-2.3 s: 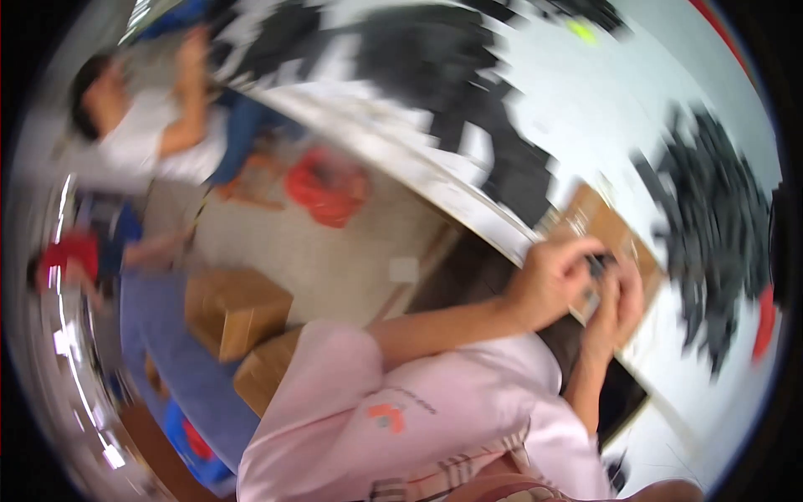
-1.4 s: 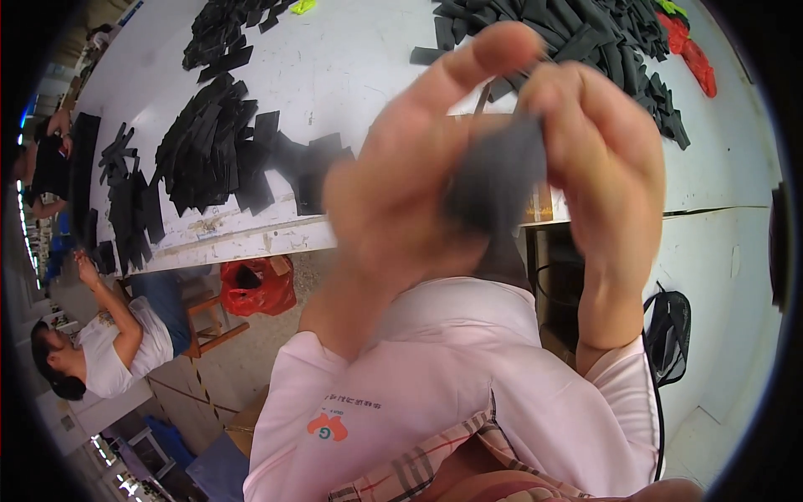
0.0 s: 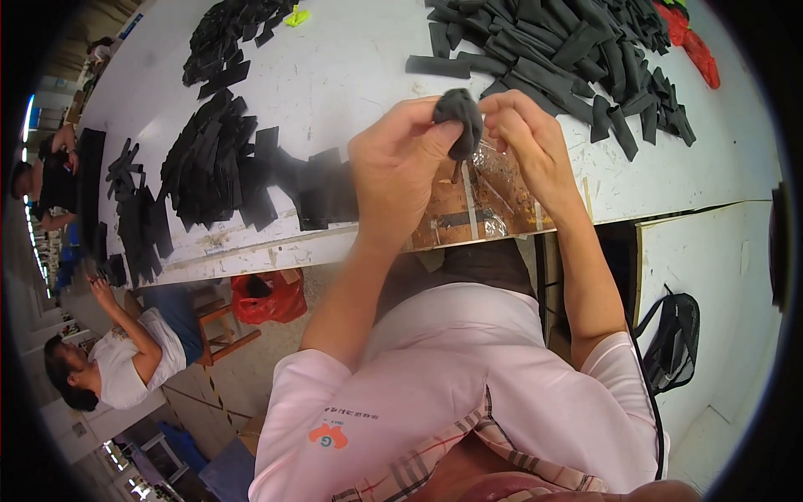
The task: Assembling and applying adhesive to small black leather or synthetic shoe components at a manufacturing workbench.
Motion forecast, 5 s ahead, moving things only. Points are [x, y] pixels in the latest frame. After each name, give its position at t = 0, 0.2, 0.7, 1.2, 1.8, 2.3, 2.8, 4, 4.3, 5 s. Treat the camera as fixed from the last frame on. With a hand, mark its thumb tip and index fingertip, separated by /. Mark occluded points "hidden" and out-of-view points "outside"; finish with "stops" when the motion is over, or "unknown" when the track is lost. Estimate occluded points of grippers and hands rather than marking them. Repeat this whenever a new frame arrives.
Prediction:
black fabric sleeve piece: [458, 122] [425, 116] [474, 125] [436, 116] [447, 138] [477, 121] [464, 111] [450, 108] [462, 106] [462, 90]
left hand: [455, 132]/[457, 100] [410, 134]/[412, 113] [483, 147]/[480, 136] [384, 104]/[403, 87] [437, 118]/[440, 105] [463, 126]/[461, 104] [477, 118]/[476, 112] unknown
right hand: [485, 125]/[481, 118] [466, 145]/[483, 134] [467, 161]/[471, 161] [468, 150]/[482, 133] [463, 160]/[478, 136] [483, 145]/[486, 142] [477, 140]/[479, 140] [471, 131]/[466, 134] [476, 134]/[478, 142] [469, 124]/[482, 103]

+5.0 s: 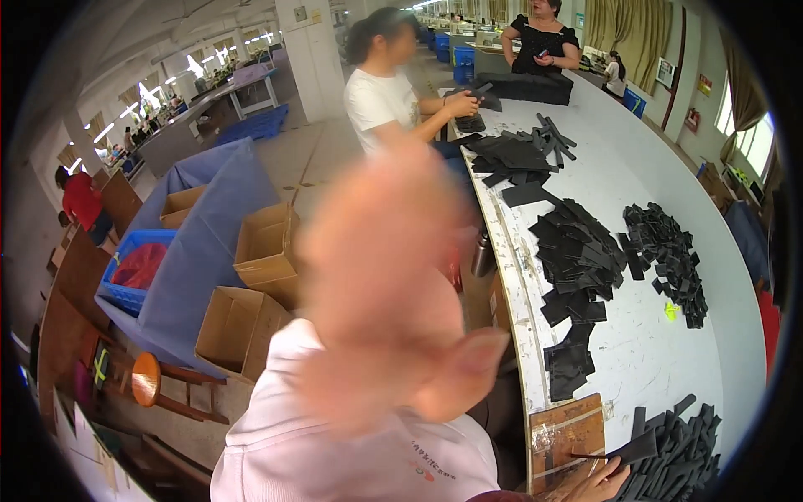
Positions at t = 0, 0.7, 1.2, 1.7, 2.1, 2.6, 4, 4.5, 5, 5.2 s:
black fabric sleeve piece: hidden hidden hidden [570, 387] [554, 406] [544, 421] [532, 422] [527, 428] [518, 416] [510, 410]
left hand: [503, 409]/[450, 416] [529, 370]/[535, 365] [557, 358]/[560, 352] [568, 375]/[570, 373] [560, 393]/[575, 384] [552, 391]/[552, 400] [528, 401]/[533, 403] [520, 410]/[524, 410] [511, 405]/[512, 402] [501, 398]/[501, 394]
right hand: [616, 458]/[625, 462] [678, 500]/[670, 498] [582, 459]/[576, 461] [571, 393]/[583, 390] [559, 400]/[563, 404] [552, 416]/[551, 419] [537, 420]/[540, 419] [529, 423]/[538, 423] [520, 407]/[525, 410] [510, 401]/[518, 402]

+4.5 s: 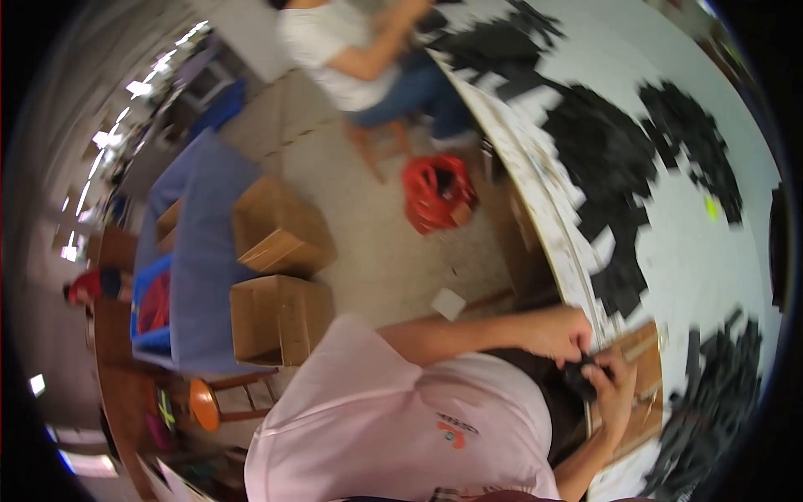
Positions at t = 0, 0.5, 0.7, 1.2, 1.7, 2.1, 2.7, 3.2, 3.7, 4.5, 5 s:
black fabric sleeve piece: [582, 376] [571, 371] [561, 366] [551, 366] [556, 332] [573, 330] [587, 351] [596, 339] [599, 385] [602, 425] [703, 412]
left hand: [572, 358]/[576, 355] [561, 360]/[561, 354] [549, 353]/[548, 348] [537, 356]/[540, 349] [545, 331]/[544, 326] [554, 330]/[560, 323] [583, 342]/[595, 325] [594, 328]/[603, 321] [584, 398]/[622, 376] [593, 420]/[614, 414] [713, 391]/[718, 395]
right hand: [584, 370]/[594, 367] [572, 364]/[578, 360] [560, 360]/[569, 353] [547, 356]/[558, 354] [582, 328]/[586, 321] [564, 341]/[565, 337] [590, 350]/[594, 347] [606, 356]/[595, 356] [616, 386]/[610, 376] [616, 403]/[607, 408] [710, 415]/[701, 417]

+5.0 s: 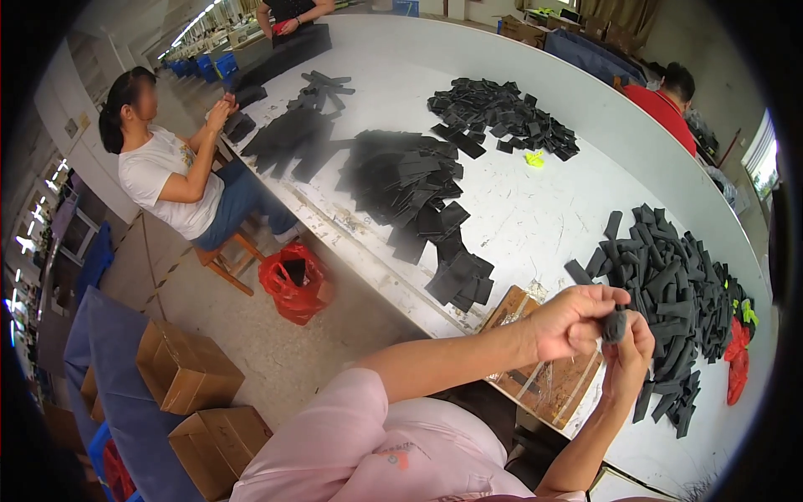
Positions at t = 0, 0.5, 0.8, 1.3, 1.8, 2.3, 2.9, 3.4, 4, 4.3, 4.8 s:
black fabric sleeve piece: [615, 325] [597, 323] [589, 334] [591, 347] [606, 320] [594, 338] [605, 339] [606, 326] [617, 331] [607, 334] [610, 337]
left hand: [608, 304]/[620, 303] [583, 308]/[592, 300] [573, 325]/[581, 320] [579, 342]/[585, 332] [584, 304]/[594, 305] [573, 330]/[579, 327] [593, 337]/[606, 316] [596, 329]/[594, 325] [609, 340]/[610, 329] [604, 346]/[596, 334] [613, 343]/[608, 334]
right hand: [627, 321]/[620, 329] [598, 323]/[591, 325] [587, 334]/[582, 335] [584, 337]/[581, 336] [603, 323]/[596, 324] [584, 342]/[583, 334] [593, 337]/[596, 332] [596, 341]/[602, 334] [593, 340]/[594, 349] [586, 345]/[590, 366] [582, 346]/[581, 370]

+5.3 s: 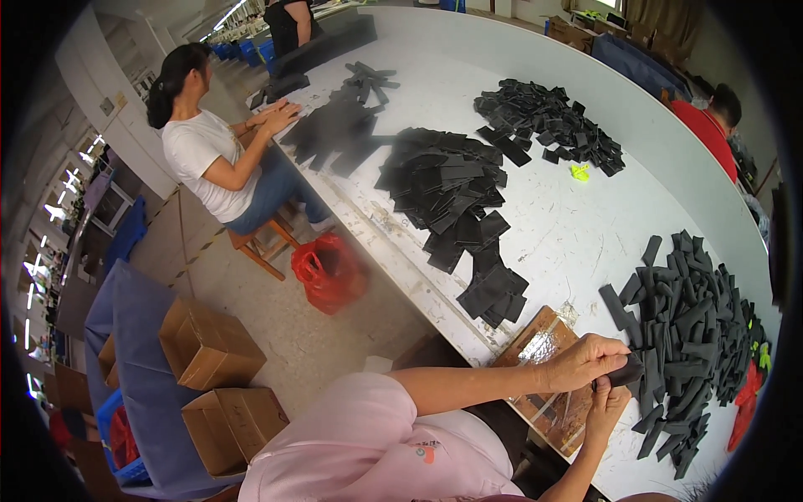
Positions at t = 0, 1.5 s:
black fabric sleeve piece: [625, 370] [606, 363]
left hand: [625, 363]/[616, 371] [614, 339]/[620, 343]
right hand: [601, 375]/[597, 383] [582, 378]/[583, 385]

